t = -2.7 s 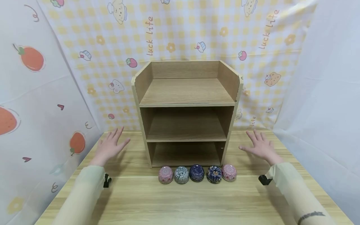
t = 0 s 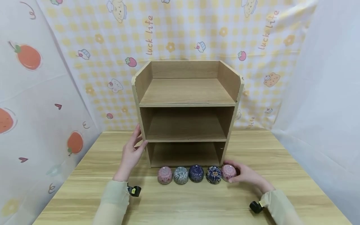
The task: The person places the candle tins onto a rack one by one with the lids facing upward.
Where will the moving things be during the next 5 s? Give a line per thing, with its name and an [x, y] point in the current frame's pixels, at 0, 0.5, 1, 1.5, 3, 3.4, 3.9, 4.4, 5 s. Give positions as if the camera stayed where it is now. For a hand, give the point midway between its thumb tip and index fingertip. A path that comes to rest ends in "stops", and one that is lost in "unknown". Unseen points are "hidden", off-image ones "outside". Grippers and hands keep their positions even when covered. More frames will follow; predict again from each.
pink patterned candle tin: [228, 173] [229, 173] [229, 174] [229, 172] [233, 166] [233, 165] stops
right hand: [226, 172] [225, 173] [225, 175] [225, 174] [230, 169] [230, 167] stops

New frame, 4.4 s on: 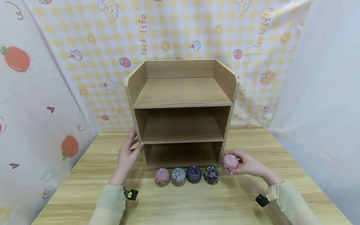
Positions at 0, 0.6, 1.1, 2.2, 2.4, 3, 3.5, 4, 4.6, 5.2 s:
pink patterned candle tin: [230, 162] [229, 163] [229, 163] [229, 161] [229, 160] [228, 159] [226, 159] [225, 158] [222, 157] [219, 157]
right hand: [226, 165] [226, 166] [226, 165] [226, 163] [226, 162] [224, 162] [223, 160] [221, 160] [218, 159] [215, 158]

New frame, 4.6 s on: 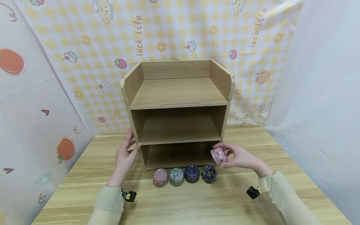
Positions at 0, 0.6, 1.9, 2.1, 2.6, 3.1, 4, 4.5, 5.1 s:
pink patterned candle tin: [219, 156] [216, 156] [212, 156] [212, 156] [210, 155] [209, 155] [205, 153] [206, 151] [205, 148]
right hand: [216, 158] [213, 158] [207, 158] [207, 157] [205, 157] [203, 155] [200, 155] [201, 153] [200, 149]

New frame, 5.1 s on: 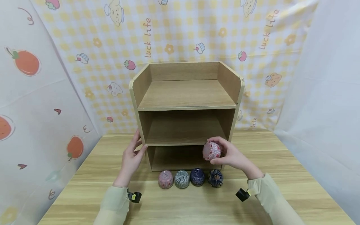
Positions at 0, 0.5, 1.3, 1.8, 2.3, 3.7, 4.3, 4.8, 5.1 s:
pink patterned candle tin: [212, 151] [211, 149] [211, 146] [210, 143] [209, 141] [209, 134] [208, 132] [206, 130] [206, 130]
right hand: [207, 152] [207, 150] [207, 146] [207, 143] [206, 141] [206, 134] [205, 133] [204, 131] [203, 130]

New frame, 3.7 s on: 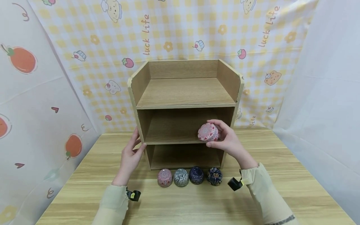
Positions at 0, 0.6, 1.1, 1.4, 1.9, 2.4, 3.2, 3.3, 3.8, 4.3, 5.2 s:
pink patterned candle tin: [208, 133] [208, 131] [205, 129] [205, 129] [205, 128] [203, 128] [202, 127] [202, 127] [201, 125] [201, 121] [198, 114]
right hand: [205, 133] [205, 132] [203, 130] [203, 129] [202, 129] [201, 128] [200, 127] [199, 127] [199, 123] [198, 120] [195, 113]

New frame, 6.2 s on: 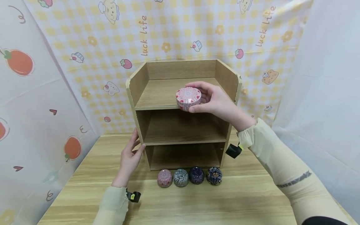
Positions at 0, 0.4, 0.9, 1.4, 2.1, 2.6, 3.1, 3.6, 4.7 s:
pink patterned candle tin: [188, 99] [185, 93] [181, 87] [176, 81] [170, 76] [162, 78] [158, 79] [157, 82] [153, 86]
right hand: [185, 97] [182, 92] [177, 85] [173, 79] [166, 74] [158, 75] [154, 77] [153, 79] [150, 83]

